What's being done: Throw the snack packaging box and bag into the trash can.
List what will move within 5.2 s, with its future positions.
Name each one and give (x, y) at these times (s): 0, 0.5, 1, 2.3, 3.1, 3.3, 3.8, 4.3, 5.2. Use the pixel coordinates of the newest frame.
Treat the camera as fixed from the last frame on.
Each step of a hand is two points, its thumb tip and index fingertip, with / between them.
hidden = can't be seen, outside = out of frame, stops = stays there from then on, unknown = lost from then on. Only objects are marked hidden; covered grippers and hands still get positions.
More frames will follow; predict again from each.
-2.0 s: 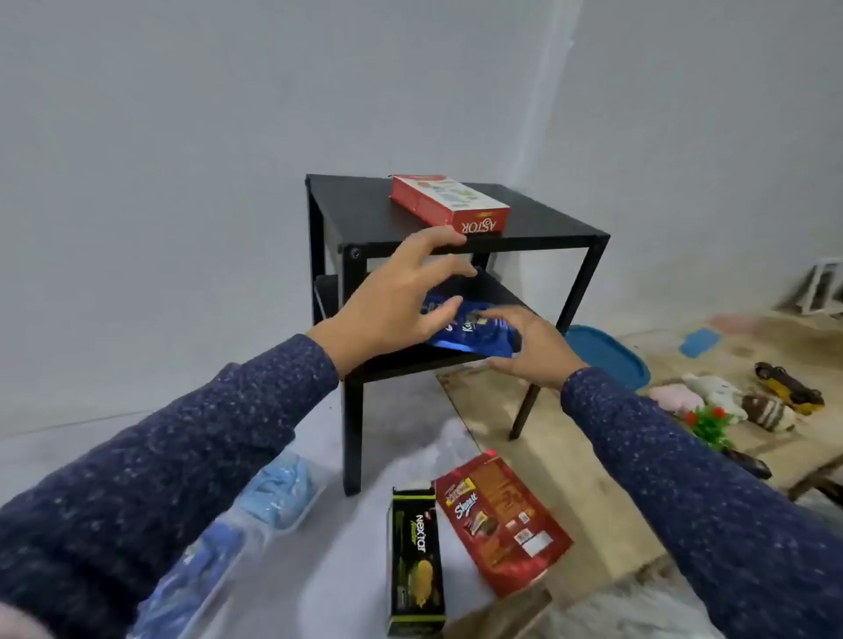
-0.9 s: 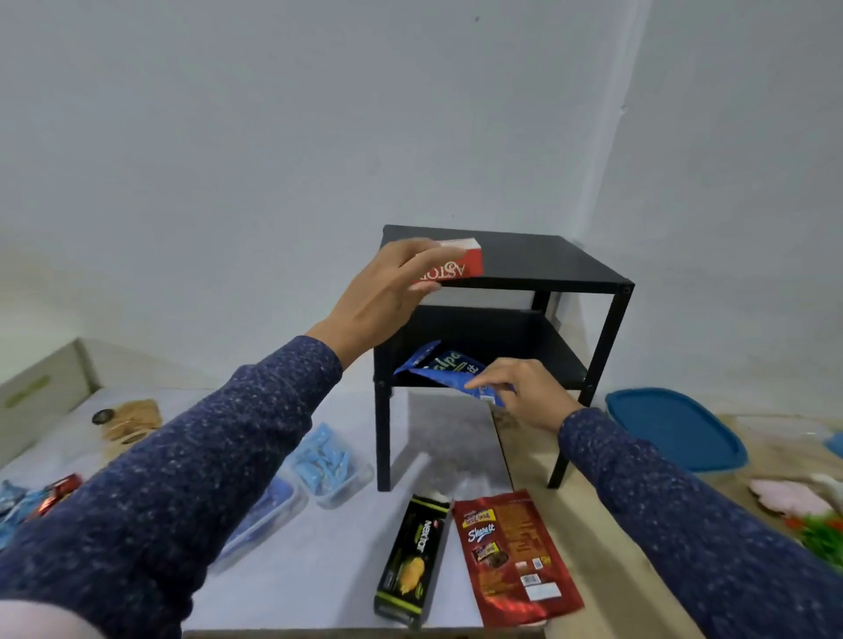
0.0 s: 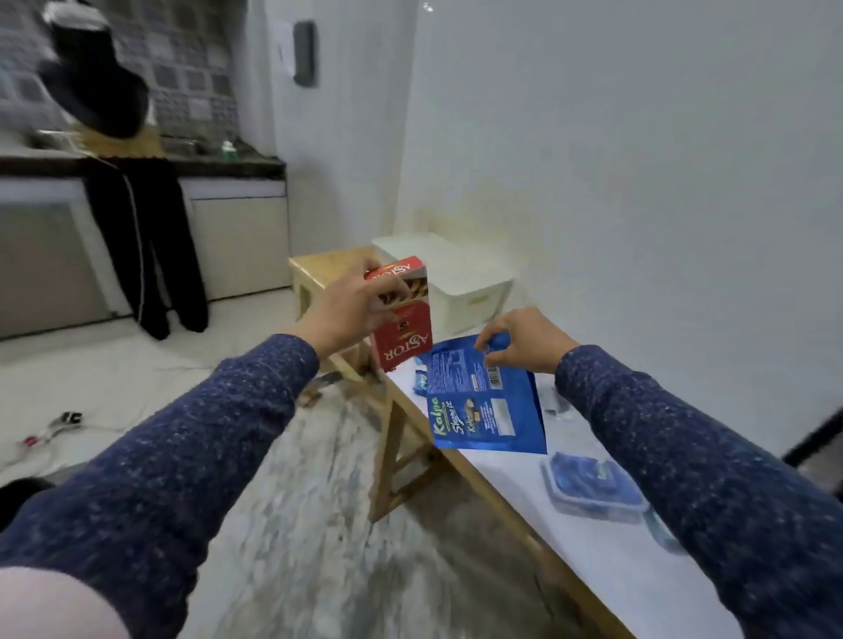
red Astor snack box: (400, 314) (128, 311) outside outside stops
blue Kalpa snack pouch: (485, 398) (263, 320) (61, 357) outside outside outside hidden hidden hidden
left hand: (396, 316)/(402, 294) (125, 312)/(126, 293) outside outside outside (24, 183)/(10, 192) (264, 210)/(252, 211) (506, 321)/(485, 316) outside
right hand: (486, 360)/(478, 348) (254, 294)/(242, 292) (46, 331)/(35, 334) outside (23, 198)/(51, 196) (104, 202)/(133, 200) (314, 237)/(344, 237) (572, 390)/(611, 404) outside

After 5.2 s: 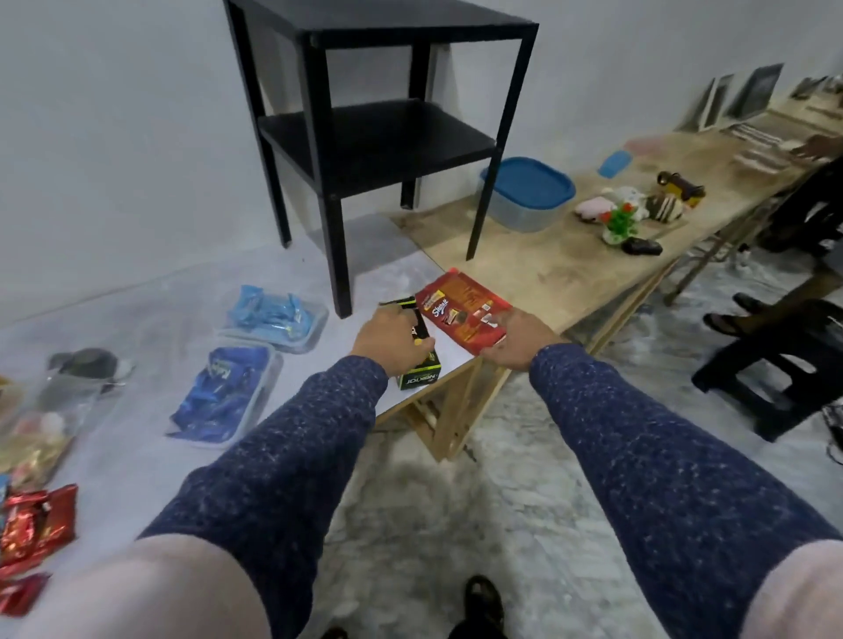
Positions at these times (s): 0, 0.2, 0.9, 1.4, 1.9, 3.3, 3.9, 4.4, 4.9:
black and green Nextar box: (412, 345) (412, 345) (404, 326) (406, 309) (277, 323) hidden hidden hidden outside
red Share It snack pouch: (466, 311) (466, 311) (474, 303) (473, 311) (394, 327) hidden hidden hidden hidden
left hand: (432, 336)/(412, 318) (449, 345)/(426, 319) (443, 342)/(418, 318) (453, 327)/(426, 314) (333, 360)/(301, 329) unknown
right hand: (476, 353)/(487, 322) (467, 355)/(471, 320) (469, 336)/(451, 314) (491, 302)/(475, 296) (409, 295)/(395, 282) unknown

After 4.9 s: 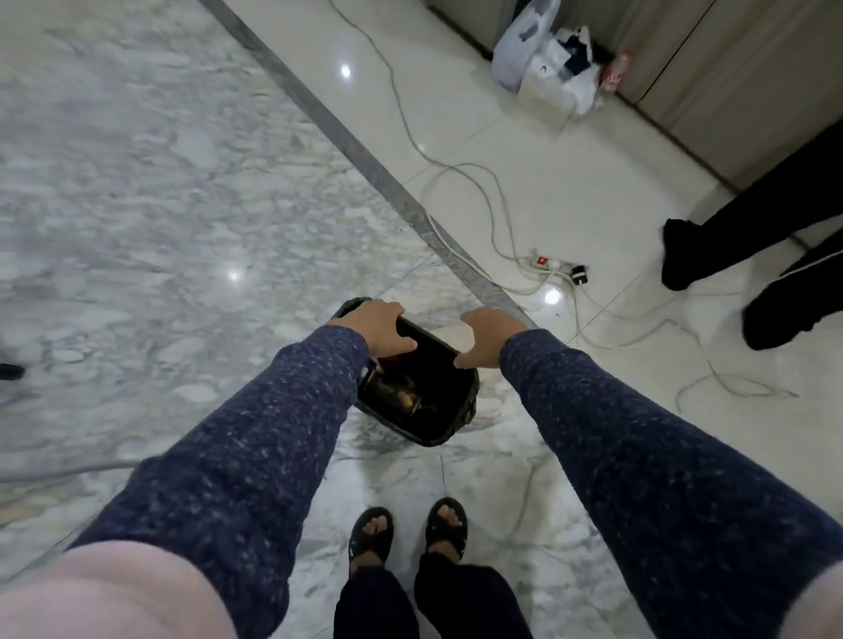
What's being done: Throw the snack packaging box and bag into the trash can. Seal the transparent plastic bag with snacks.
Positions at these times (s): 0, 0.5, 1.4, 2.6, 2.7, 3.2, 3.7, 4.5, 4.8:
left hand: (417, 342)/(400, 308) (668, 80)/(590, 72) unknown
right hand: (453, 361)/(461, 315) (807, 123)/(842, 62) unknown

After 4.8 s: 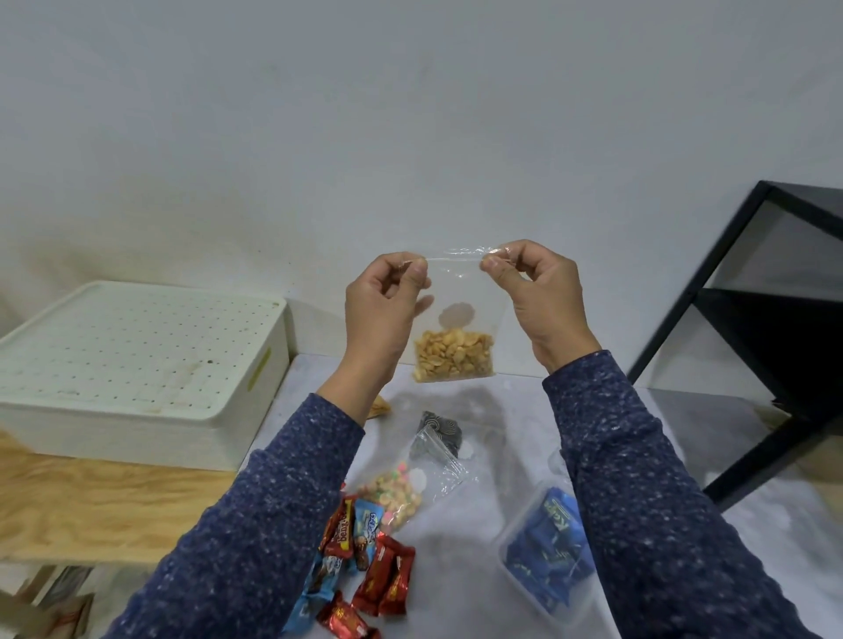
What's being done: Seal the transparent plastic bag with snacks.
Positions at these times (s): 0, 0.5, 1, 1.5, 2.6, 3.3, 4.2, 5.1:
clear zip bag of yellow nuts: (456, 318) (446, 322) (457, 328) (457, 333) (425, 342) (511, 361) (507, 355) (492, 358)
left hand: (419, 262)/(425, 264) (436, 263)/(435, 264) (447, 272)/(446, 273) (450, 273)/(448, 276) (402, 249)/(404, 282) (506, 355)/(518, 339) (500, 361)/(504, 336) (313, 419)/(309, 396)
right hand: (484, 259)/(491, 266) (463, 271)/(467, 267) (458, 276)/(460, 272) (459, 285)/(467, 274) (444, 313)/(421, 284) (534, 345)/(523, 333) (538, 342)/(522, 335) (349, 445)/(346, 406)

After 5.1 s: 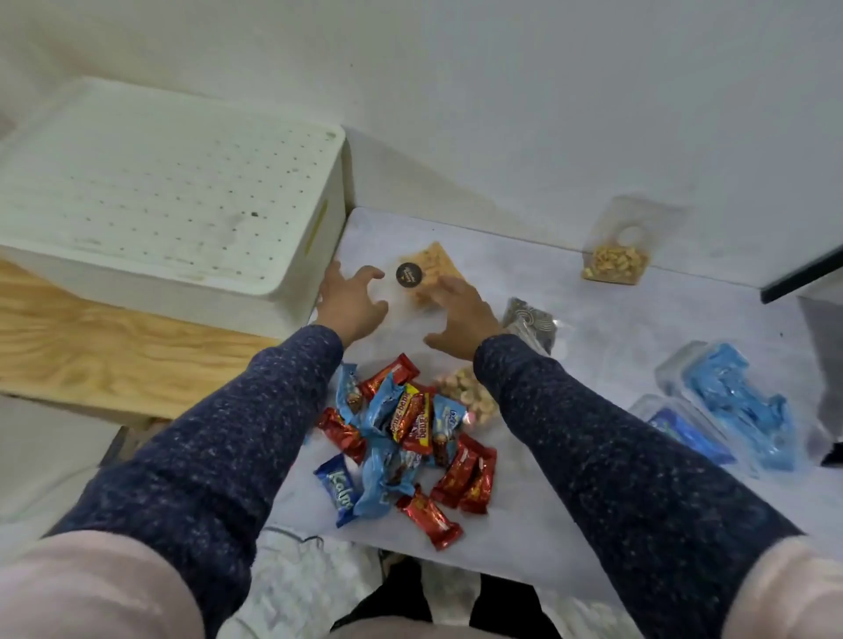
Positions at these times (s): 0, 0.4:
left hand: (383, 299)/(377, 269) (375, 284)/(373, 269)
right hand: (427, 336)/(422, 287) (407, 326)/(405, 292)

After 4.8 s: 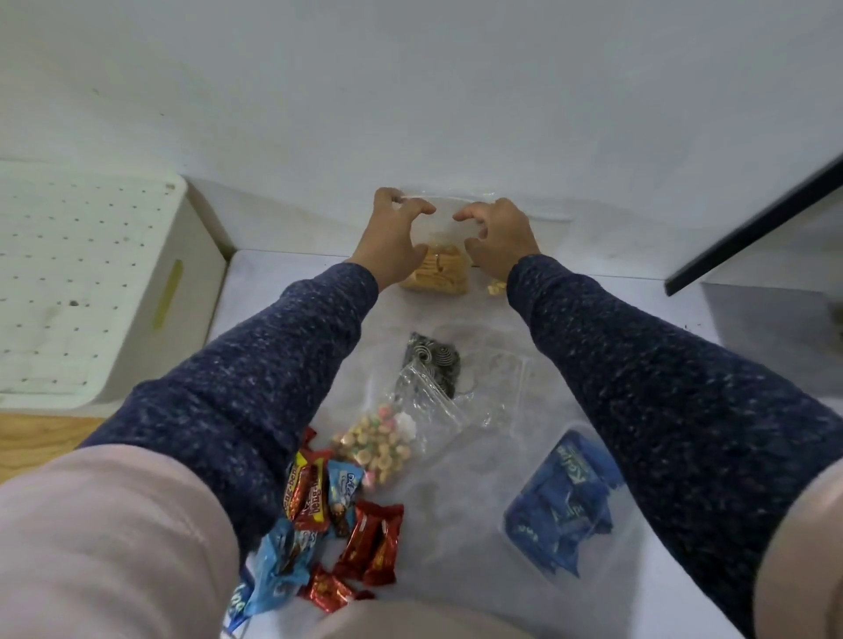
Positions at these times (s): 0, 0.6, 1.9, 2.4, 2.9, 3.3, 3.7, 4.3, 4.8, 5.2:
clear zip bag of orange sticks: (439, 246) (385, 442) (385, 442) (385, 442) (385, 442) (385, 442) (385, 442) hidden hidden hidden
clear zip bag of multicolored snacks: (391, 433) (391, 433) (411, 379) (434, 312) (450, 298) (453, 304) (439, 301) (451, 314) (446, 322) (410, 303)
left hand: (422, 247)/(429, 209) (427, 315)/(420, 265) (397, 328)/(395, 337) (359, 219)/(370, 230) (380, 181)/(401, 198) (416, 181)/(422, 195) (429, 175)/(413, 173) (428, 204)/(426, 194) (422, 209)/(416, 182) (345, 193)/(290, 160)
right hand: (475, 237)/(456, 216) (480, 317)/(504, 281) (465, 349)/(465, 353) (520, 228)/(515, 245) (520, 204)/(527, 228) (486, 196)/(486, 206) (451, 212)/(449, 208) (457, 232)/(457, 176) (450, 236)/(455, 207) (438, 274)/(386, 223)

